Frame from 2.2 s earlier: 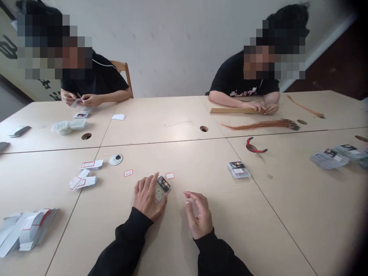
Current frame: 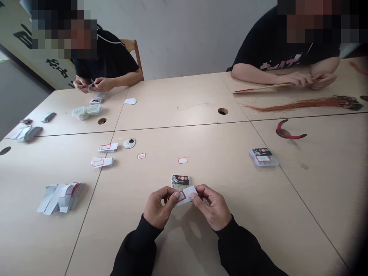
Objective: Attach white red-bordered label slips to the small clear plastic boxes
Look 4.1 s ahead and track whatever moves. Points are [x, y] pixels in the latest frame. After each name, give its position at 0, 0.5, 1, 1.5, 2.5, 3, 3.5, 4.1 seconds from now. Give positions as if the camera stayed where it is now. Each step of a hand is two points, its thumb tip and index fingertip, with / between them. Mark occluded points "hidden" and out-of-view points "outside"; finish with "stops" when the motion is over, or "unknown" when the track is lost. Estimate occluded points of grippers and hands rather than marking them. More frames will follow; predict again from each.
small clear plastic box with black label: [180, 183] [180, 183] [180, 183] [180, 183] [192, 181] [192, 181] [193, 181] [185, 183]
white red-bordered label slip: [186, 195] [204, 183] [205, 186] [207, 182] hidden hidden hidden [204, 179]
white red-bordered label slip: hidden [138, 176] [98, 161] stops
left hand: [180, 193]/[181, 196] [132, 177]/[133, 174] [90, 166]/[87, 160] [125, 175]/[119, 167] [194, 190]/[183, 169] [190, 186]/[182, 170] [190, 185]/[183, 168] [178, 177]/[178, 173]
right hand: [193, 194]/[189, 193] [210, 184]/[208, 184] [211, 186]/[209, 183] [215, 184]/[215, 180] [205, 182]/[201, 176] [204, 184]/[201, 177] [204, 185]/[202, 174] [200, 188]/[199, 182]

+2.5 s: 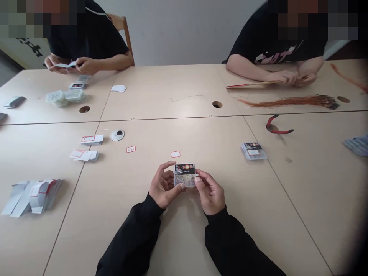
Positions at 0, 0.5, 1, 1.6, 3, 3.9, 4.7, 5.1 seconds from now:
small clear plastic box with black label: [185, 176] [185, 175] [185, 175] [177, 178] [174, 178] [184, 188] [184, 184] [185, 183]
white red-bordered label slip: hidden hidden hidden [198, 173] hidden hidden [197, 175] [205, 180]
left hand: [186, 184]/[175, 164] [182, 181]/[174, 164] [182, 179]/[175, 162] [170, 172]/[170, 167] [173, 171]/[171, 160] [178, 176]/[174, 163] [172, 178]/[178, 169] [176, 188]/[181, 168]
right hand: [198, 177]/[194, 170] [197, 178]/[193, 171] [196, 179]/[195, 168] [192, 183]/[191, 176] [190, 179]/[187, 172] [191, 173]/[187, 172] [195, 178]/[193, 169] [199, 177]/[197, 174]

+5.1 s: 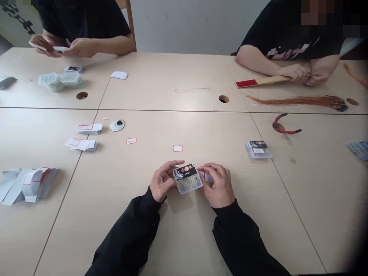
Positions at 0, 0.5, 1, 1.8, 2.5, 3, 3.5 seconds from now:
small clear plastic box with black label: [187, 178] [188, 178] [188, 177] [187, 179] [181, 188] stops
white red-bordered label slip: [207, 176] hidden hidden hidden [203, 175] [205, 177] [203, 185]
left hand: [178, 183]/[183, 163] [182, 184]/[180, 162] [177, 182]/[180, 163] [176, 192]/[171, 163] [160, 201]/[167, 190] [159, 199]/[165, 190] [163, 200]/[168, 190]
right hand: [201, 172]/[199, 169] [203, 173]/[199, 169] [202, 173]/[198, 169] [198, 179]/[195, 172] [205, 181]/[203, 171] [207, 180]/[209, 177] [204, 187]/[199, 186]

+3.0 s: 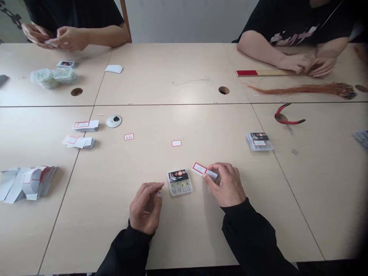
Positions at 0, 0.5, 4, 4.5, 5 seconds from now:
white red-bordered label slip: [205, 171] [202, 180] [179, 183] stops
left hand: [158, 194]/[164, 185] [162, 195]/[166, 185] [166, 185]/[162, 188] stops
right hand: [207, 174]/[209, 171] [203, 181]/[197, 181] [196, 247]/[161, 248] [233, 274]/outside [259, 246]/[202, 228]

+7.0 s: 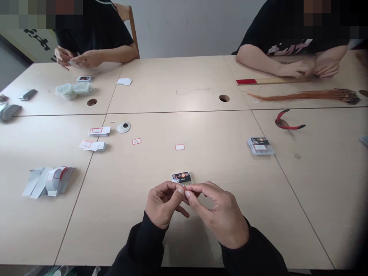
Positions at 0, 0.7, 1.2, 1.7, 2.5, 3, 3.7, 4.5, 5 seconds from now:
white red-bordered label slip: [182, 186] [181, 183] [177, 185] [178, 184] [178, 185] [179, 186] [183, 193] [192, 189] [191, 185]
left hand: [186, 187]/[185, 193] [185, 190]/[186, 194] [187, 194]/[188, 198] [187, 194]/[188, 199] [186, 196]/[188, 202] [184, 193]/[184, 199] [179, 190]/[179, 197] [179, 184]/[177, 183] [181, 188]/[182, 183]
right hand: [189, 193]/[183, 191] [189, 192]/[185, 194] [192, 193]/[188, 198] [191, 193]/[189, 198] [193, 197]/[187, 200] [189, 196]/[186, 196] [191, 193]/[189, 198] [192, 190]/[192, 190] [189, 188]/[190, 187]

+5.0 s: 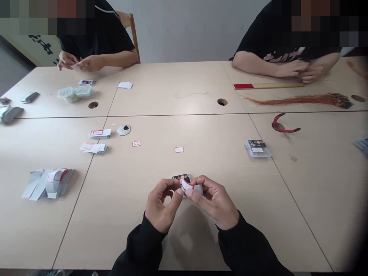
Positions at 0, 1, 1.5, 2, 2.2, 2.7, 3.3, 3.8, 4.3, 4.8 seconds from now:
small clear plastic box with black label: [181, 181] [181, 181] [182, 185] [174, 170] [157, 159] [178, 133] [181, 134] [182, 135] [182, 134] [180, 142]
white red-bordered label slip: [190, 187] [193, 191] [202, 184] [220, 171] [236, 167] [198, 135] [188, 142] [186, 141] [187, 140] [187, 146]
left hand: [180, 189]/[181, 185] [182, 192]/[179, 195] [181, 194]/[173, 180] [173, 179]/[166, 161] [162, 168]/[147, 154] [180, 139]/[169, 126] [176, 142]/[175, 129] [176, 140]/[175, 129] [174, 137]/[175, 128] [174, 144]/[173, 131]
right hand: [188, 190]/[189, 188] [187, 191]/[188, 192] [195, 183]/[192, 184] [214, 166]/[210, 164] [229, 163]/[225, 162] [191, 133]/[190, 135] [184, 141]/[183, 141] [184, 141]/[184, 141] [184, 140]/[184, 139] [187, 146]/[185, 145]

